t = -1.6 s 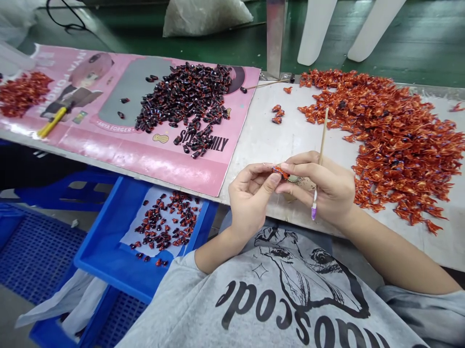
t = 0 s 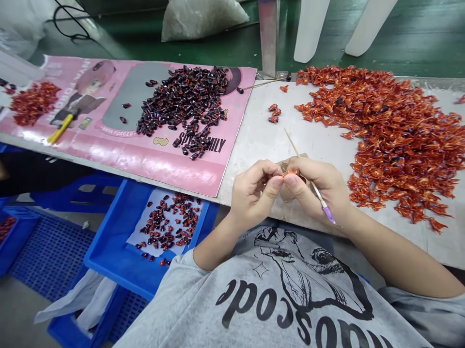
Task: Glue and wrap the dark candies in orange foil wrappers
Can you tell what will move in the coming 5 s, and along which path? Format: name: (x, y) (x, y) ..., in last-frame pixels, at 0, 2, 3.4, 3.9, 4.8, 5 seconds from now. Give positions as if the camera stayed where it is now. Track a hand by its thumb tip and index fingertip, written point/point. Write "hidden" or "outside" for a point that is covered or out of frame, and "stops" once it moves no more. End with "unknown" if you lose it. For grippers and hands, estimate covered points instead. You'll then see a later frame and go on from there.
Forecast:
wooden stick with purple end: (310, 178) hidden (349, 159) (350, 168) (353, 170) (355, 170)
orange foil wrapper: (288, 173) (286, 123) stops
dark candy piece: hidden (237, 137) (271, 169) (281, 177) (284, 181) (284, 181)
left hand: (282, 176)/(281, 181) (239, 141)/(245, 136) (271, 169)/(266, 165) (282, 177)/(276, 171) (285, 182)/(279, 174) (285, 182)/(280, 174)

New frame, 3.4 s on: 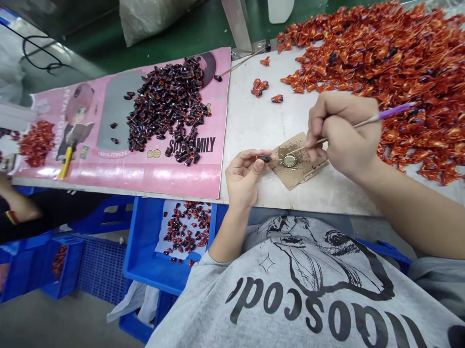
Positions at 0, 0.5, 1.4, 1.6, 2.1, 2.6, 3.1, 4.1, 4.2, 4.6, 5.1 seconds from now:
wooden stick with purple end: (352, 128) (354, 139) (358, 140) (360, 140) (336, 91) (326, 69) (372, 175) (355, 207) (346, 205) (329, 203) (329, 218)
dark candy piece: (265, 159) (277, 164) (281, 169) (281, 169) (275, 166) (267, 172) (296, 188) (303, 185) (311, 189) (306, 184) (306, 200)
orange foil wrapper: hidden hidden hidden hidden hidden hidden hidden (320, 187) (318, 186) (311, 188) (313, 206)
left hand: (265, 159)/(259, 155) (278, 166)/(271, 159) (282, 170)/(275, 162) (282, 170)/(276, 162) (278, 167)/(272, 162) (282, 180)/(272, 171) (325, 206)/(309, 193) (293, 203)/(288, 193) (297, 206)/(294, 197) (293, 202)/(289, 193) (293, 212)/(297, 220)
right hand: (306, 126)/(318, 138) (305, 128)/(322, 144) (308, 129)/(326, 145) (310, 126)/(327, 144) unknown

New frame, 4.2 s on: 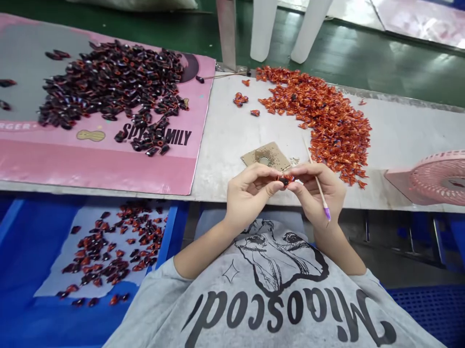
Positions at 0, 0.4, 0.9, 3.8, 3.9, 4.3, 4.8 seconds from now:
wooden stick with purple end: (316, 178) (305, 179) (306, 189) (313, 179) (323, 178) (300, 173) (292, 167)
dark candy piece: (283, 181) (279, 178) (280, 190) (244, 110) stops
orange foil wrapper: (289, 178) (284, 179) (286, 193) (242, 112) stops
dark candy piece: hidden hidden hidden hidden hidden (229, 168) (240, 175)
left hand: (286, 181)/(281, 177) (282, 178)/(276, 175) (280, 189)/(285, 192) unknown
right hand: (284, 183)/(290, 176) (270, 189)/(279, 178) (279, 190)/(280, 196) (307, 161)/(298, 166) (318, 162)/(304, 157) (283, 161)/(276, 170) (279, 160)/(274, 171)

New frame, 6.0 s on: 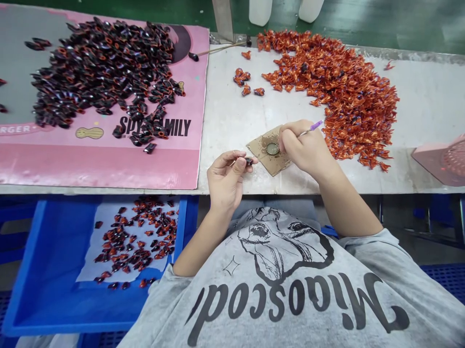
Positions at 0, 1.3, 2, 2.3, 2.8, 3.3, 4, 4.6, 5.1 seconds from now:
wooden stick with purple end: (298, 136) (328, 165) (339, 169) (336, 167) (334, 166) (335, 167) (346, 163) (337, 181) (353, 168)
dark candy piece: (248, 161) (269, 166) (273, 171) (275, 172) (277, 172) (276, 171) (279, 170) (305, 171) (302, 171)
orange foil wrapper: hidden hidden hidden hidden hidden hidden hidden (307, 162) (319, 155)
left hand: (247, 157)/(242, 155) (272, 165)/(265, 158) (277, 168)/(270, 160) (279, 169)/(272, 161) (280, 171)/(274, 161) (280, 171)/(273, 163) (280, 169)/(271, 162) (311, 166)/(294, 160) (308, 165)/(299, 159)
right hand: (282, 132)/(285, 147) (311, 158)/(308, 173) (311, 160)/(307, 179) (310, 158)/(309, 176) (309, 159)/(308, 175) (307, 151)/(308, 176) (323, 161)/(323, 162) (308, 162)/(301, 160) (312, 163)/(316, 148)

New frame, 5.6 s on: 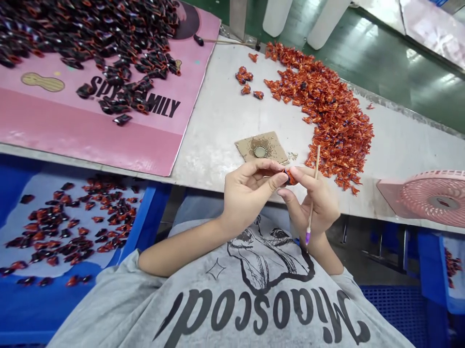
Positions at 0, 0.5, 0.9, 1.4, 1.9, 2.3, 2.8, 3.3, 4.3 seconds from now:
wooden stick with purple end: (313, 194) (315, 200) (311, 204) (311, 194) (312, 190) (312, 182) (326, 178) (319, 178) (343, 124)
dark candy piece: (286, 178) (288, 182) (282, 194) (274, 182) (282, 186) (280, 179) (273, 170) (240, 94) (245, 93)
orange foil wrapper: (292, 178) (292, 183) (286, 197) (279, 184) (278, 181) (279, 174) (273, 164) (239, 98) (243, 94)
left hand: (294, 173)/(281, 171) (297, 185)/(289, 181) (291, 195)/(285, 197) (277, 177)/(275, 175) (284, 180)/(274, 175) (278, 167)/(279, 171) (276, 160)/(274, 160) (236, 93)/(242, 92) (166, 75)/(173, 76)
right hand: (280, 187)/(286, 171) (285, 187)/(288, 177) (286, 194)/(279, 186) (262, 191)/(276, 175) (267, 178)/(274, 183) (260, 176)/(273, 166) (287, 181)/(298, 158) (306, 167)/(301, 163) (323, 90)/(300, 91)

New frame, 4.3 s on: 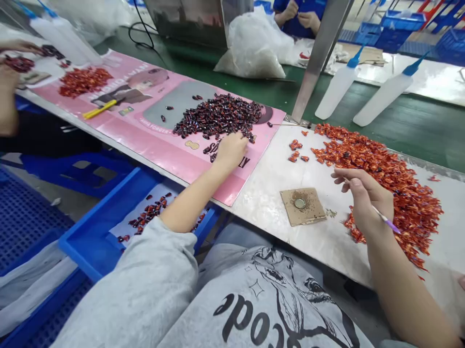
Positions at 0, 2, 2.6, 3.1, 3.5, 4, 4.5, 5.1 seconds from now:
wooden stick with purple end: (371, 206) (329, 204) (351, 218) (352, 220) (356, 220) (354, 220) (398, 205) (359, 209)
dark candy piece: hidden (288, 196) (297, 208) (299, 210) (300, 212) (299, 212) (300, 212) (302, 208)
left hand: (245, 148)/(248, 147) (290, 195)/(290, 193) (299, 206)/(296, 201) (301, 207)/(298, 202) (300, 210)/(301, 204) (300, 210)/(299, 204) (302, 210)/(301, 204) (303, 208)/(302, 202)
right hand: (351, 178)/(333, 174) (332, 188)/(318, 206) (335, 194)/(310, 213) (333, 197)/(310, 216) (338, 196)/(312, 214) (335, 196)/(309, 212) (389, 180)/(371, 171) (320, 187)/(321, 185)

